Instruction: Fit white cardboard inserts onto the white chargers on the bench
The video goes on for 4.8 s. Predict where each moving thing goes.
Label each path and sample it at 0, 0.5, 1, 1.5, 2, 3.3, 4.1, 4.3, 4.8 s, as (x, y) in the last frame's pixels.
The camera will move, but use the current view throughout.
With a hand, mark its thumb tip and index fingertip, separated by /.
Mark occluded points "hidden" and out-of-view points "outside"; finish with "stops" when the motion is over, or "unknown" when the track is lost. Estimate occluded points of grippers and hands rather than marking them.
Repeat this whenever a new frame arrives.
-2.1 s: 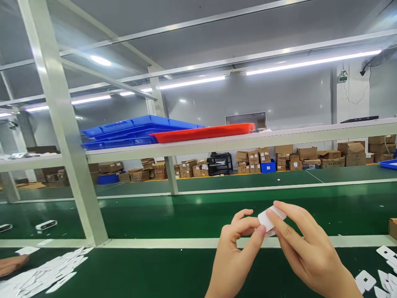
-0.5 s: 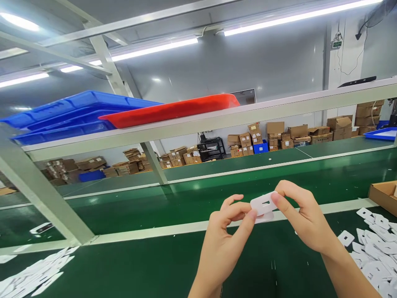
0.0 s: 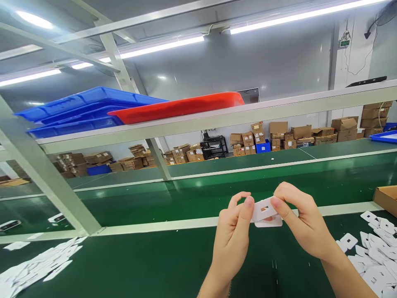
small stack of white cardboard inserts: (265, 211) (274, 215) (272, 213) (270, 215) (269, 216) (271, 212) (267, 212) (269, 211) (270, 209)
left hand: (254, 197)/(261, 231) (268, 214)/(278, 238) (264, 208)/(278, 233) (252, 207)/(262, 229) (267, 221)/(274, 223) (266, 217)/(267, 190) (258, 209)/(266, 200) (263, 212)/(268, 196) (264, 209)/(268, 195)
right hand: (272, 199)/(278, 219) (268, 201)/(285, 222) (291, 189)/(280, 185) (274, 222)/(261, 205) (274, 223)/(262, 208) (276, 218)/(266, 202) (274, 219)/(260, 204) (276, 217)/(263, 202) (277, 198)/(273, 189)

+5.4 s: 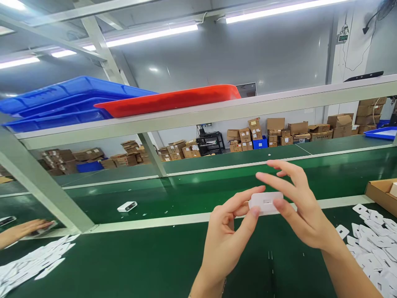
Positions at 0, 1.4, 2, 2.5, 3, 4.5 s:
small stack of white cardboard inserts: (266, 203) (162, 182) (211, 183) (259, 203) (261, 203) (266, 204)
white cardboard insert: hidden hidden hidden (287, 205) (264, 212) (267, 209)
left hand: (261, 204)/(264, 189) (150, 189)/(154, 183) (219, 191)/(211, 175) (247, 206)/(263, 200) (251, 208)/(265, 205) (256, 206)/(271, 201)
right hand: (274, 203)/(256, 182) (278, 161)/(271, 159) (376, 244)/(372, 238) (288, 216)/(274, 198) (268, 220)/(258, 191) (281, 219)/(258, 194)

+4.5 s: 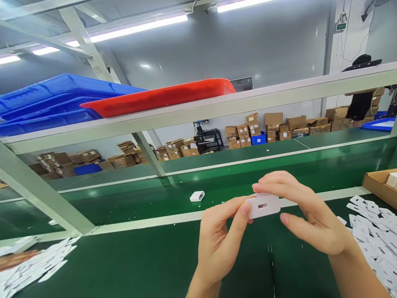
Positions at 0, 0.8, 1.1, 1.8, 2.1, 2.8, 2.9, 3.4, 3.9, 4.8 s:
small stack of white cardboard inserts: (262, 201) (262, 207) (262, 207) (262, 198) (281, 171) (299, 154) (299, 154) (276, 170) stops
white cardboard insert: (263, 206) (262, 210) (262, 209) (263, 199) (281, 173) (298, 157) (298, 158) (286, 170) (249, 203) (240, 203)
white USB charger: (197, 196) (197, 196) (197, 196) (197, 196) (197, 196) (254, 185) (261, 181) hidden hidden hidden
left hand: (251, 204)/(267, 197) (239, 197)/(259, 221) (241, 201)/(264, 217) (252, 194)/(265, 207) (230, 178)/(232, 180) (256, 189)/(255, 183) (258, 186)/(258, 180) (254, 197)/(241, 176) (251, 203)/(243, 188) (224, 197)/(243, 196)
right hand: (278, 215)/(252, 191) (257, 219)/(249, 202) (257, 219)/(249, 200) (261, 206)/(250, 191) (276, 179)/(273, 167) (304, 153)/(293, 151) (303, 153)/(293, 150) (279, 181)/(275, 162) (247, 212)/(239, 193) (269, 179)/(270, 165)

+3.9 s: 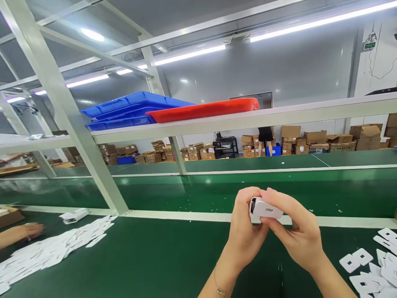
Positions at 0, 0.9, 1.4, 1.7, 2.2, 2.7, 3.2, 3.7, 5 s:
small stack of white cardboard inserts: (295, 183) (295, 183) (296, 216) (302, 228) (303, 213) (288, 225) (288, 223) (289, 232) hidden
white cardboard insert: (268, 209) (260, 209) (261, 210) (261, 209) (264, 215) (258, 210) (261, 210) (261, 216) hidden
white USB charger: (259, 208) (258, 205) (260, 205) (262, 204) (267, 207) (259, 205) (260, 205) (262, 207) (280, 201)
left hand: (268, 211)/(264, 195) (246, 200)/(263, 203) (249, 200)/(266, 204) (249, 199)/(265, 203) (249, 207)/(265, 207) (245, 204)/(261, 203) (250, 206)/(264, 202) (251, 213)/(263, 203) (282, 219)/(270, 190)
right hand: (266, 218)/(262, 198) (288, 190)/(289, 178) (277, 190)/(283, 195) (279, 192)/(277, 194) (286, 182)/(282, 190) (260, 220)/(253, 200) (261, 216)/(259, 203) (273, 199)/(255, 189) (288, 219)/(276, 182)

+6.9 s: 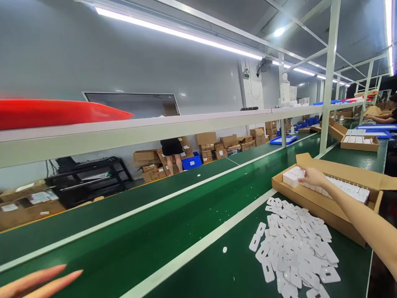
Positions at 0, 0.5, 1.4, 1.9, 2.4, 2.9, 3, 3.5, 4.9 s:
small stack of white cardboard inserts: hidden hidden hidden hidden hidden hidden outside (175, 281) outside
right hand: (295, 176)/(296, 171) (297, 182)/(300, 179) (238, 249)/(243, 252) outside outside (115, 287)/(126, 273) (116, 279)/(129, 268) (150, 251)/(158, 249) (144, 262)/(147, 261)

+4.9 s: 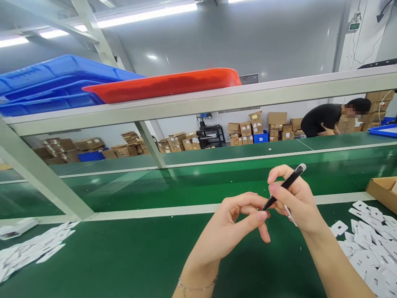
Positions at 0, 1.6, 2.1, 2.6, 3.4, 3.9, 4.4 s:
small stack of white cardboard inserts: (290, 215) hidden (279, 257) stops
black tweezers: (283, 188) (253, 243) hidden hidden (376, 253) (341, 279) (308, 295)
white cardboard insert: hidden hidden hidden hidden hidden (310, 268) (288, 285)
left hand: (271, 210)/(279, 209) (190, 190)/(201, 191) unknown
right hand: (271, 184)/(268, 186) (258, 238)/(253, 239) (316, 217)/(321, 218) (372, 263)/(354, 252) (365, 263)/(357, 253) (316, 262)/(332, 287) (287, 285)/outside

